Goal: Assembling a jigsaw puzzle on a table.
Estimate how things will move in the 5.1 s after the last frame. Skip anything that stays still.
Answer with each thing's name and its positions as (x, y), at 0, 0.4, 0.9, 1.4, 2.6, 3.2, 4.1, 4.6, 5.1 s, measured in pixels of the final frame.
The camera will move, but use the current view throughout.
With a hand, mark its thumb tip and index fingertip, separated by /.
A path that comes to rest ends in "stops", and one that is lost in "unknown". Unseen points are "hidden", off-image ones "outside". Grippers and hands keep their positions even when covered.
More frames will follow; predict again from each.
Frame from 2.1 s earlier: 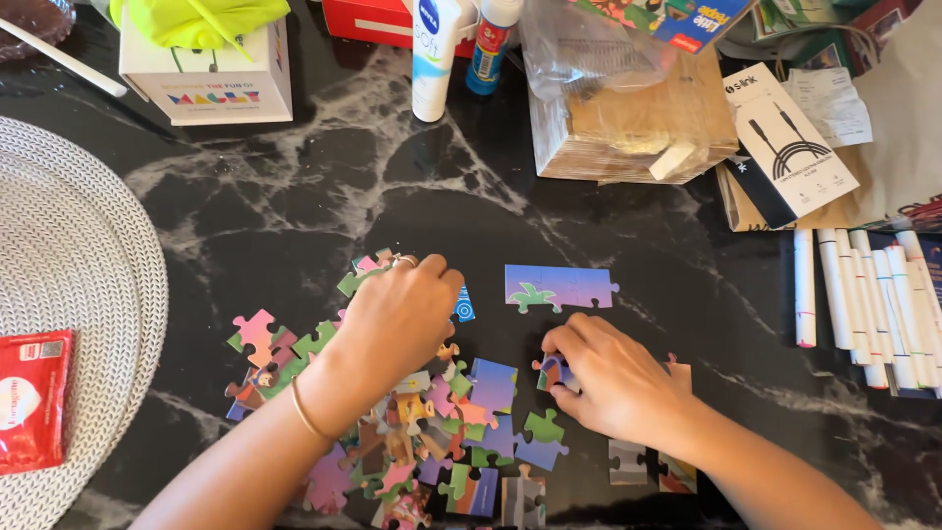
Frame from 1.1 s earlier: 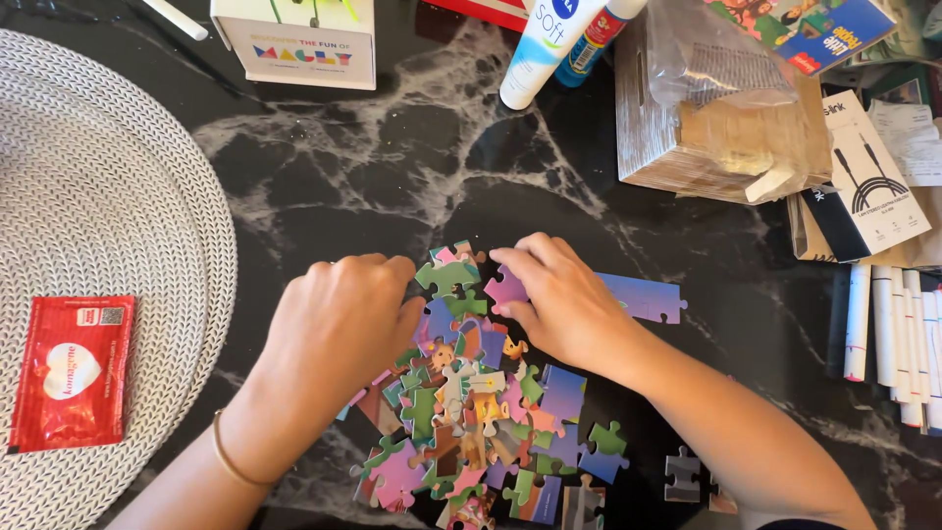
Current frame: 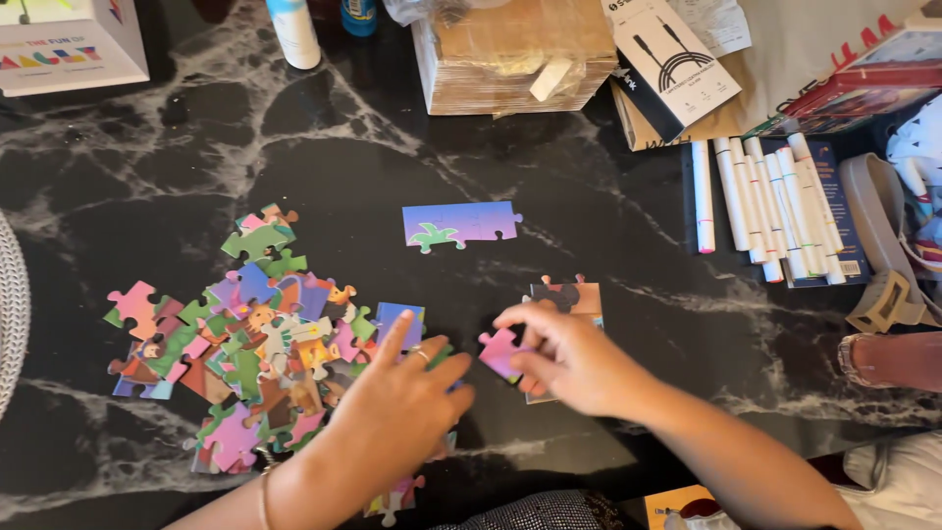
pink puzzle piece with a green corner: (502, 353) (485, 383) (467, 375) (465, 367) (480, 297) (473, 292) stops
blue-purple corner puzzle piece: (399, 325) (394, 327) (396, 320) (396, 317) hidden hidden (400, 334) (538, 292) (528, 231)
left hand: (440, 442)/(463, 393) (445, 464)/(444, 390) (424, 445)/(422, 393) (425, 426)/(425, 371) (458, 349)/(452, 297) (400, 298)/(391, 249) (331, 343)/(315, 315) (407, 372)/(417, 316) (479, 261)/(504, 227)
right hand: (517, 360)/(503, 329) (474, 388)/(487, 358) (468, 404)/(468, 347) (491, 384)/(486, 321) (524, 290)/(520, 254) (495, 318)/(483, 285) (413, 348)/(420, 313) (543, 291)/(536, 278) (534, 238)/(523, 210)

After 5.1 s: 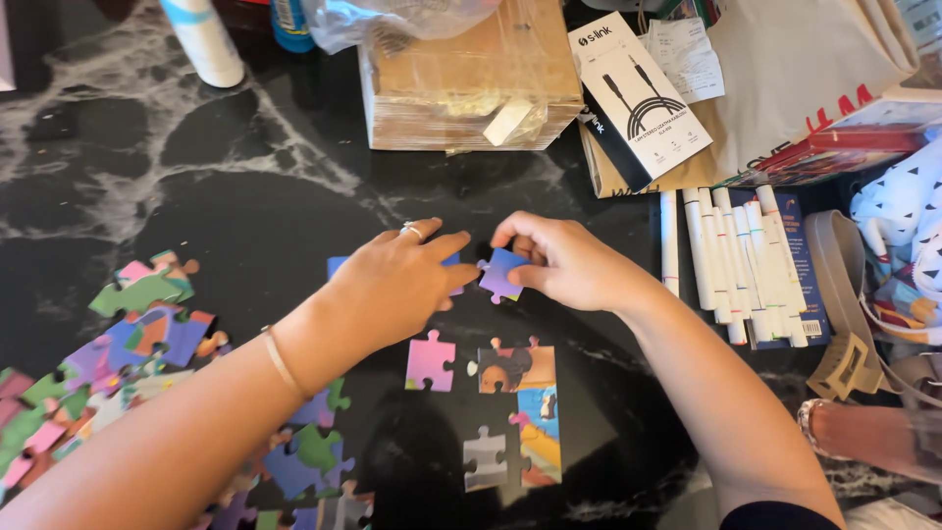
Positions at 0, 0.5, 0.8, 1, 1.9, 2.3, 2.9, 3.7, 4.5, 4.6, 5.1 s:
blue-purple corner puzzle piece: (503, 274) (499, 268) (499, 268) (493, 255) stops
yellow-orange and white puzzle piece: hidden hidden hidden hidden hidden (233, 390) (282, 341) (285, 386) hidden hidden hidden
green puzzle piece: hidden hidden hidden hidden hidden hidden hidden (44, 511) (45, 524) (11, 520) outside
pink puzzle piece with green foliage: hidden hidden hidden hidden hidden hidden hidden (82, 500) (74, 497) (38, 487) outside
lilac puzzle piece with a green edge: (131, 518) (131, 518) (131, 518) (131, 518) (131, 518) (131, 518) (131, 518) (131, 518) (131, 518) (131, 518) (98, 522)
brown puzzle piece: hidden hidden hidden hidden hidden hidden hidden (67, 420) (77, 437) stops
left hand: (445, 308)/(476, 270) (427, 290)/(453, 269) (422, 292)/(453, 262) (300, 319)/(327, 258) (169, 418)/(151, 349) (118, 412)/(94, 377) (221, 492)/(133, 448) (29, 465)/outside outside outside outside
right hand: (510, 281)/(499, 249) (496, 294)/(484, 250) (497, 297)/(486, 245) (464, 313)/(452, 250) (181, 439)/(164, 356) (230, 406)/(212, 348) (282, 369)/(262, 319) (281, 422)/(266, 358) (123, 529)/(60, 469) (117, 528)/(47, 466) outside/(32, 503)

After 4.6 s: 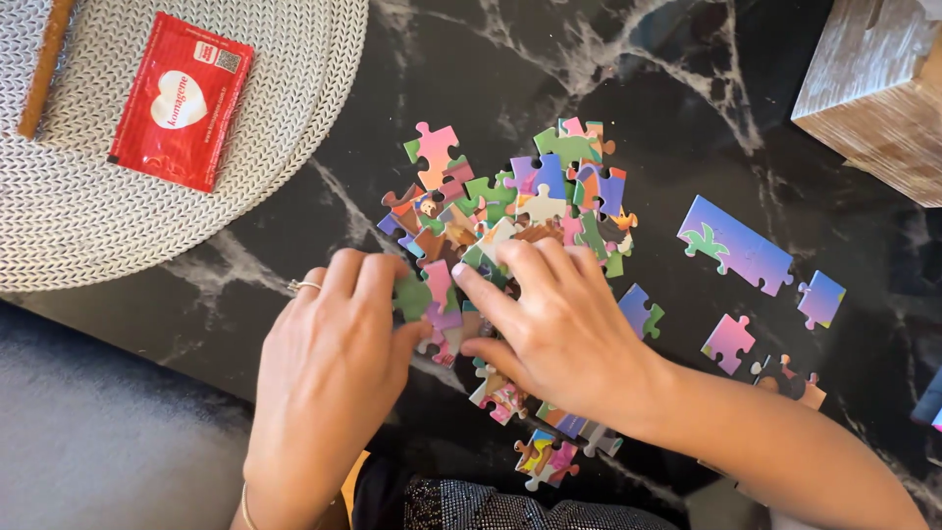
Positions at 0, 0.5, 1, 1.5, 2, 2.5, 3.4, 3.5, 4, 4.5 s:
brown and teal koala puzzle piece: hidden hidden (487, 333) (481, 346) (686, 406) (705, 370) hidden hidden hidden hidden
green puzzle piece: (412, 296) (357, 279) (369, 280) stops
pink puzzle piece with green foliage: (437, 283) (382, 258) (393, 259) stops
lilac puzzle piece with a green edge: (443, 319) (422, 326) (427, 328) (432, 330) stops
left hand: (419, 333)/(396, 282) (379, 304)/(332, 262) (456, 365)/(449, 301) (484, 363)/(463, 327) (676, 391)/(666, 368) (679, 393)/(683, 344) (615, 321)/(628, 261) (601, 319)/(609, 253) (545, 275)/(561, 254) (545, 275)/(557, 257)
right hand: (473, 348)/(462, 273) (447, 374)/(439, 294) (543, 391)/(531, 327) (583, 409)/(583, 338) (681, 459)/(703, 363) (710, 407)/(732, 343) (643, 356)/(662, 300) (618, 346)/(644, 291) (594, 314)/(604, 276) (560, 376)/(584, 317)

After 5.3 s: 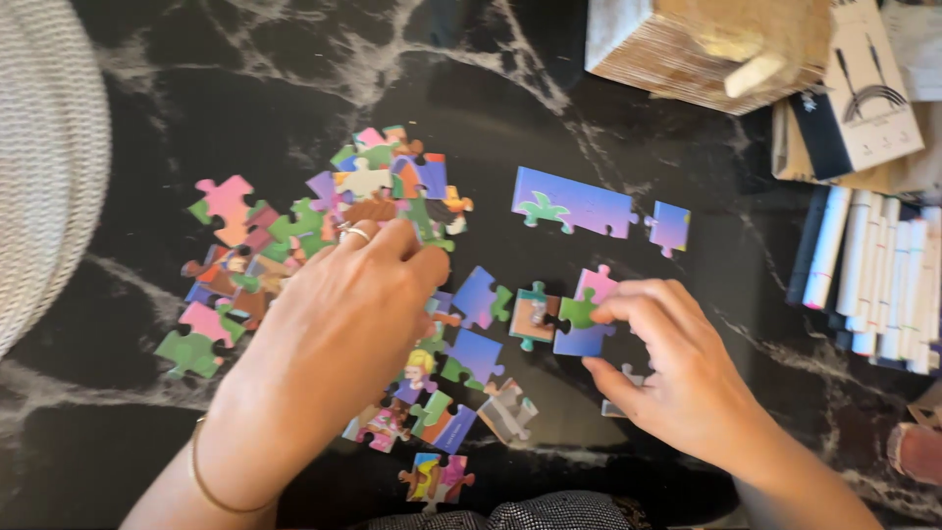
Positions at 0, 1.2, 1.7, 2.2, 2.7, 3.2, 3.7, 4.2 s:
blue puzzle piece with a green bush: (583, 324) (579, 363) (587, 336) (544, 273) (608, 353) (675, 312) (658, 254) (649, 249)
blue puzzle piece with a green leaf tab: (480, 297) (480, 297) (480, 297) (501, 301) (523, 291) (641, 254) (626, 238) (629, 237)
left hand: (403, 307)/(415, 289) (487, 309)/(510, 272) (488, 295)/(492, 266) (488, 321)/(486, 284) (534, 296)/(523, 276) (653, 242)/(658, 226) (595, 252)/(617, 210) (570, 235)/(595, 195)
right hand: (593, 367)/(602, 318) (593, 401)/(594, 365) (595, 370)/(614, 336) (559, 306)/(563, 272) (621, 383)/(631, 351) (682, 349)/(699, 314) (671, 286)/(673, 248) (656, 282)/(653, 241)

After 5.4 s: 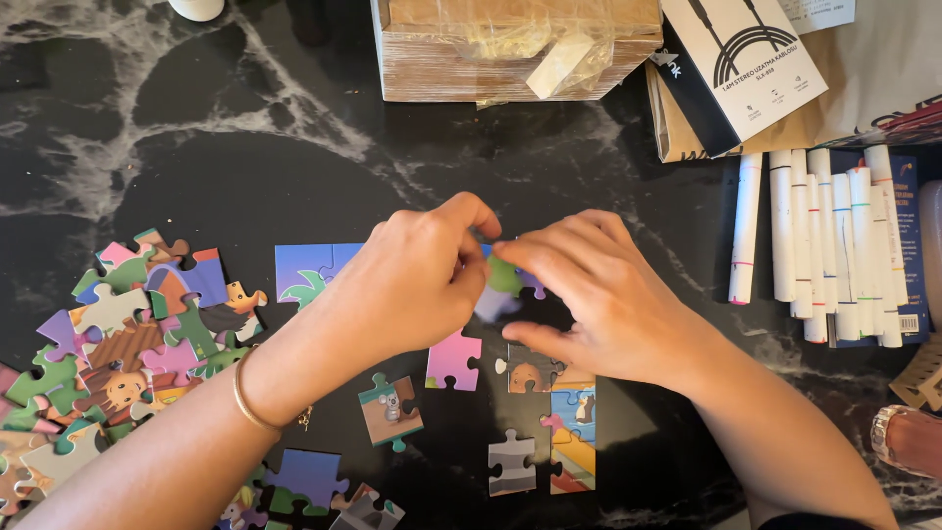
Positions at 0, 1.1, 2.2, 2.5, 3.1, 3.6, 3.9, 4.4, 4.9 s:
blue-purple corner puzzle piece: hidden (539, 267) (571, 266) (572, 267) (575, 263) (575, 266) (580, 266) (530, 271) (530, 271)
blue puzzle piece with a green bush: (499, 287) (459, 283) (461, 304) (533, 289) (540, 280) (542, 283) (544, 277) (536, 271) (529, 266)
blue puzzle piece with a green leaf tab: (480, 253) (497, 271) (497, 271) (497, 271) (497, 271) (488, 264) (483, 260) (474, 254) (474, 254)
left hand: (475, 262)/(485, 237) (425, 265)/(478, 233) (457, 291)/(457, 267) (540, 268)/(543, 255) (479, 304)/(475, 250) (521, 316)/(514, 255) (521, 297)/(509, 246) (138, 433)/(79, 367) (109, 448)/(59, 384)
right hand: (515, 331)/(503, 250) (526, 308)/(518, 240) (570, 296)/(554, 238) (596, 283)/(577, 242) (585, 293)/(559, 232) (583, 298)/(566, 240) (578, 299)/(569, 240) (472, 387)/(452, 329) (231, 439)/(194, 372)

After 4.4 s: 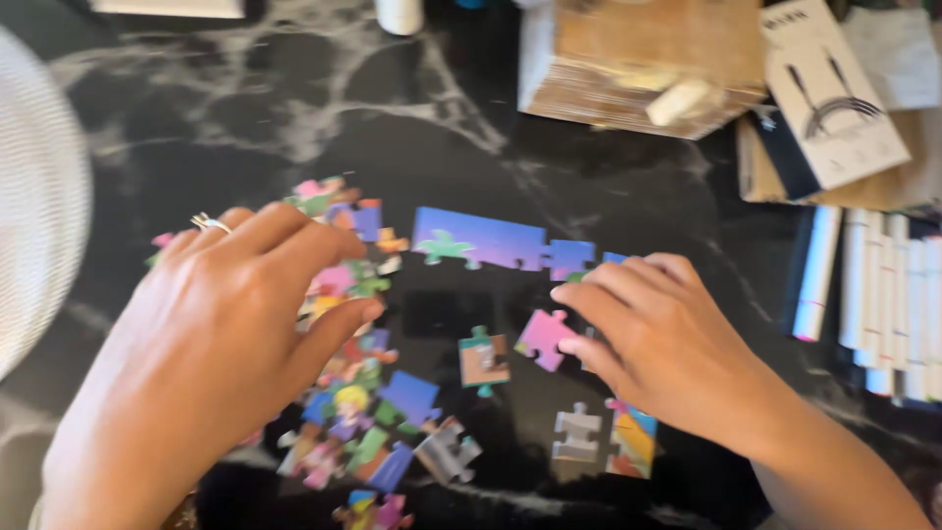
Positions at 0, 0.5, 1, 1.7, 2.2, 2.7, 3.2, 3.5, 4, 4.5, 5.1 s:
dark green puzzle piece with an orange animal face: (378, 249) (378, 249) (364, 272) (396, 328) (335, 287) (240, 292) hidden hidden hidden hidden hidden
salmon and green puzzle piece: hidden hidden hidden hidden hidden hidden (356, 301) (349, 322) (331, 320) (296, 294) (250, 274)
left hand: (361, 309)/(339, 255) (296, 337)/(282, 280) (288, 354)/(275, 298) (276, 341)/(273, 321) (248, 351)/(245, 341) (189, 292)/(184, 272) (308, 322)/(299, 271) (323, 338)/(325, 270) (295, 355)/(276, 272) (275, 334)/(268, 271) (257, 309)/(239, 231)
right hand: (572, 346)/(564, 296) (376, 353)/(364, 294) (378, 334)/(369, 279) (417, 340)/(401, 308) (358, 313)/(349, 271) (330, 325)/(327, 258) (354, 342)/(349, 264) (373, 345)/(345, 288) (365, 338)/(326, 289) (334, 313)/(292, 267) (317, 385)/(309, 314)

